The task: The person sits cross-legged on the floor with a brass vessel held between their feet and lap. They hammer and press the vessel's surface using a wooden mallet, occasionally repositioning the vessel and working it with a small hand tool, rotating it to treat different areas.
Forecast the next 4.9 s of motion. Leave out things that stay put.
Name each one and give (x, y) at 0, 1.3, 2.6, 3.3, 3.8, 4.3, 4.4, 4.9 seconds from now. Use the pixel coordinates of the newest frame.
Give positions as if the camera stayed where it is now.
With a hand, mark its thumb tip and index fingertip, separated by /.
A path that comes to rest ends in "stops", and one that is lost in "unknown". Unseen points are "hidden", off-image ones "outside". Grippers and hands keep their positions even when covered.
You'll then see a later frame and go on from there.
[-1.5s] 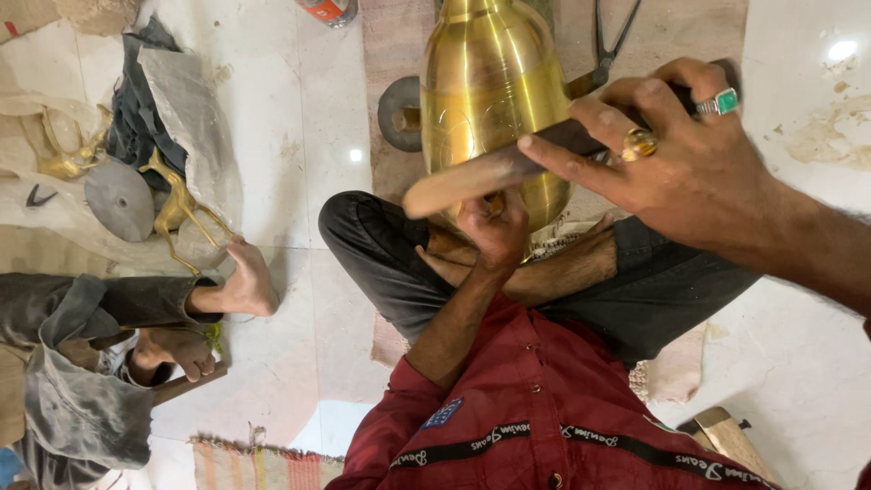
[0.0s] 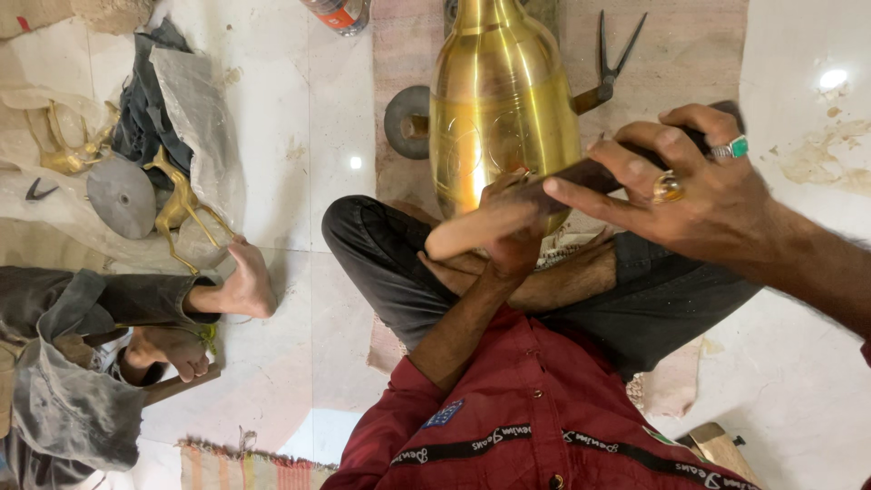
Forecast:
large brass vase: (504, 116) (511, 135) (507, 137) (509, 132) (512, 135) (505, 132) stops
flat wooden mallet stick: (572, 186) (610, 186) (598, 212) (603, 224) (603, 226) (677, 222) (728, 192) (608, 177)
small metal chisel: hidden (418, 186) hidden hidden hidden (380, 181) (365, 156) (563, 64)
left hand: (541, 196)/(526, 181) (421, 186)/(432, 180) (431, 174)/(451, 169) (446, 162)/(461, 157) (438, 155)/(446, 154) (388, 177)/(381, 167) (375, 158)/(367, 142) (546, 89)/(569, 53)
right hand: (600, 189)/(552, 182) (597, 179)/(590, 183) (583, 205)/(587, 201) (562, 237)/(583, 215) (568, 238)/(591, 211) (644, 230)/(659, 216) (665, 230)/(704, 209) (588, 235)/(623, 187)

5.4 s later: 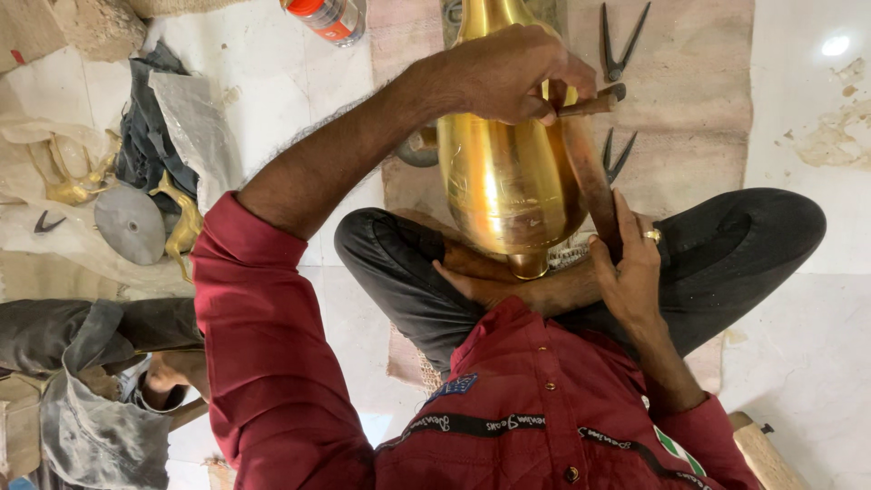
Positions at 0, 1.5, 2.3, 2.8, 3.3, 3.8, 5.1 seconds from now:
flat wooden mallet stick: (596, 191) (679, 174) (672, 146) (694, 134) (713, 113) (714, 103) (682, 93)
small metal chisel: (578, 109) (578, 115) (581, 98) (583, 93) (580, 86) (580, 82) (569, 79)
left hand: (556, 117)/(589, 95) (559, 120)/(576, 105) (557, 109)/(580, 92) (557, 105)/(580, 88) (551, 98)/(581, 74) (547, 94)/(583, 64) (545, 92)/(575, 71)
right hand: (594, 238)/(620, 193) (637, 212)/(687, 176) (661, 196)/(703, 154) (667, 189)/(715, 141) (680, 177)/(722, 122) (689, 172)/(714, 119) (700, 136)/(714, 87)

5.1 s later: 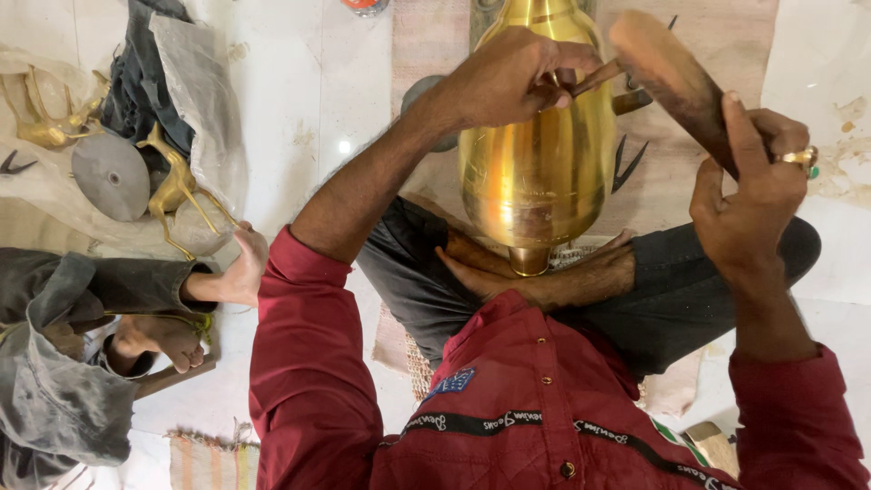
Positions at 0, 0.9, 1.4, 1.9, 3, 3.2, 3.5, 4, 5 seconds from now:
flat wooden mallet stick: (701, 109) (695, 80) (742, 72) (735, 67) (686, 45) (646, 41) (692, 47) (643, 34) (661, 22)
small metal chisel: (592, 80) (586, 75) (582, 71) (585, 71) (559, 68) (557, 74) (556, 69) (547, 66) (536, 74)
left hand: (566, 91)/(600, 73) (572, 90)/(589, 67) (562, 91)/(587, 42) (559, 89)/(589, 59) (547, 99)/(555, 54) (548, 103)/(550, 52) (548, 104)/(550, 58) (545, 101)/(540, 56) (541, 107)/(528, 61)
right hand: (710, 153)/(734, 106) (731, 131)/(745, 72) (739, 113)/(774, 60) (715, 107)/(740, 57) (722, 91)/(703, 26) (721, 85)/(684, 32) (712, 78)/(684, 31) (713, 67)/(659, 22) (681, 50)/(664, 7)

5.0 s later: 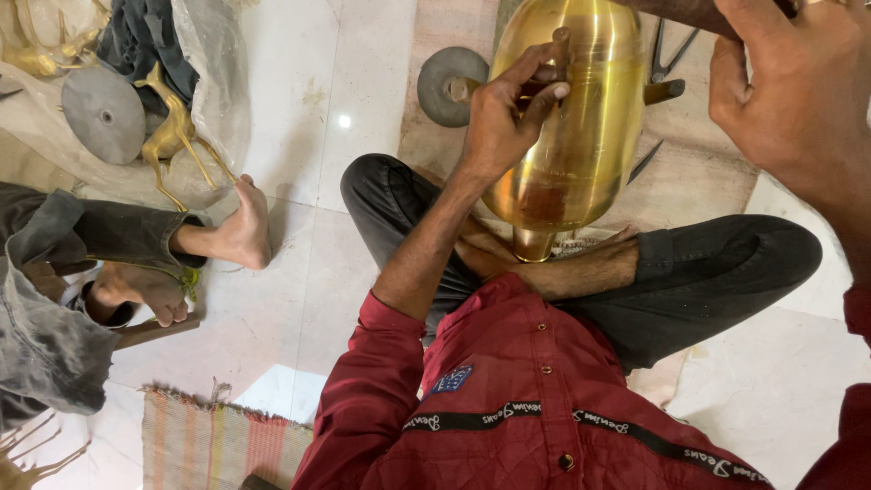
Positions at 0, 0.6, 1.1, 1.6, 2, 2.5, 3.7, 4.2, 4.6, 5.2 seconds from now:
flat wooden mallet stick: (701, 11) (627, 18) (614, 25) (599, 36) (590, 41) (605, 49) (613, 46) (606, 47) (620, 59) (625, 53)
small metal chisel: (561, 57) (545, 67) (537, 78) (530, 88) (526, 93) (528, 97) (528, 96) (529, 97) (535, 103) (539, 96)
left hand: (561, 92)/(555, 42) (553, 99)/(544, 59) (550, 105)/(537, 67) (541, 107)/(526, 77) (538, 108)/(526, 85) (539, 109)/(529, 94) (540, 109)/(520, 83) (542, 113)/(531, 91) (545, 116)/(539, 102) (549, 118)/(537, 89)
right hand: (716, 43)/outside (716, 45)/(664, 7) (701, 56)/outside (701, 63)/(646, 29) (686, 79)/(639, 44) (678, 79)/(634, 45) (685, 79)/(629, 46) (692, 87)/(641, 55) (694, 95)/(644, 64) (719, 104)/(664, 62)

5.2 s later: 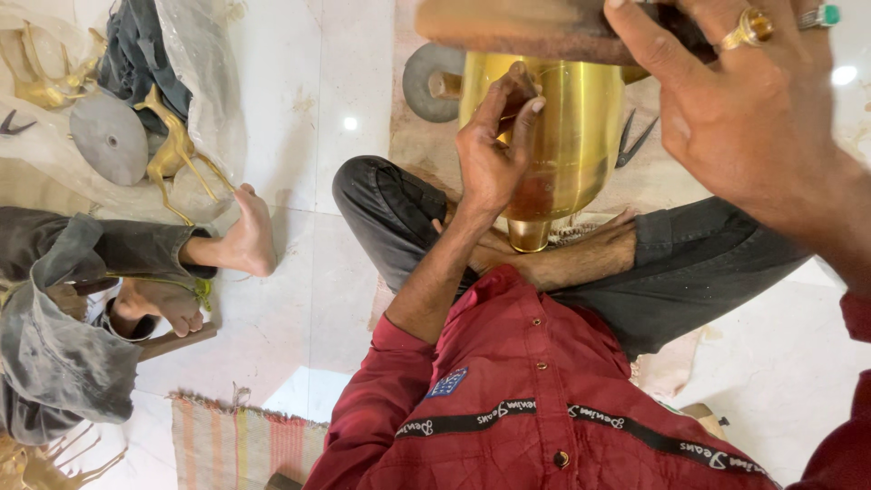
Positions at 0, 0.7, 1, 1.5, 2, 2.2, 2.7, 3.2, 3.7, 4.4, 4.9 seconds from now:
flat wooden mallet stick: (599, 33) (615, 33) (624, 35) (624, 35) (630, 46) (632, 47) (636, 51) (631, 58) (646, 67) (665, 86) (667, 93)
small metal chisel: (524, 83) (526, 77) (526, 75) (532, 77) (537, 84) (540, 82) (544, 83) (550, 86) (559, 87) (560, 102) (490, 72)
left hand: (535, 105)/(521, 77) (537, 105)/(522, 67) (537, 100)/(523, 63) (539, 100)/(526, 61) (543, 104)/(535, 64) (542, 106)/(538, 70) (543, 104)/(540, 64) (548, 107)/(548, 62) (546, 115)/(550, 71) (545, 128)/(561, 87) (499, 91)/(484, 42)
right hand: (701, 77)/(637, 39) (719, 83)/(661, 48) (719, 70)/(656, 24) (717, 70)/(655, 24) (710, 83)/(665, 42) (715, 84)/(665, 41) (713, 87)/(667, 46) (701, 92)/(666, 45) (692, 104)/(673, 68) (688, 132)/(701, 84) (689, 142)/(707, 89)

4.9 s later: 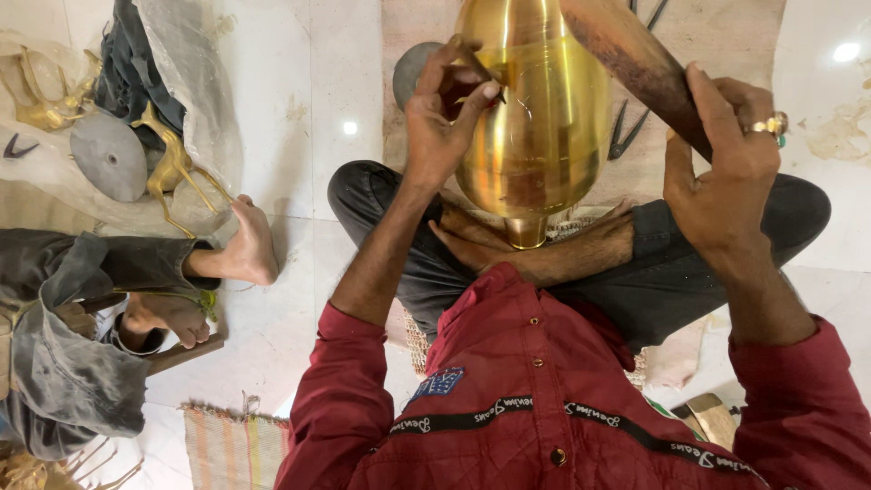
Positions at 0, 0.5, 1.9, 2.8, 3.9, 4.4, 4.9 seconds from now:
flat wooden mallet stick: (657, 82) (628, 83) (630, 55) (640, 52) (702, 74) (661, 91) (660, 91)
small metal chisel: (479, 71) (520, 83) (532, 88) (538, 76) (554, 87) (551, 96) (557, 99)
left hand: (489, 89)/(471, 41) (525, 108)/(516, 60) (530, 112)/(525, 64) (529, 105)/(536, 49) (534, 108)/(563, 61) (533, 117)/(553, 84) (540, 118)/(559, 84)
right hand: (683, 131)/(697, 76) (661, 130)/(657, 90) (669, 94)/(652, 59) (674, 95)/(676, 35) (680, 120)/(723, 60) (671, 137)/(704, 89) (667, 150)/(705, 106)

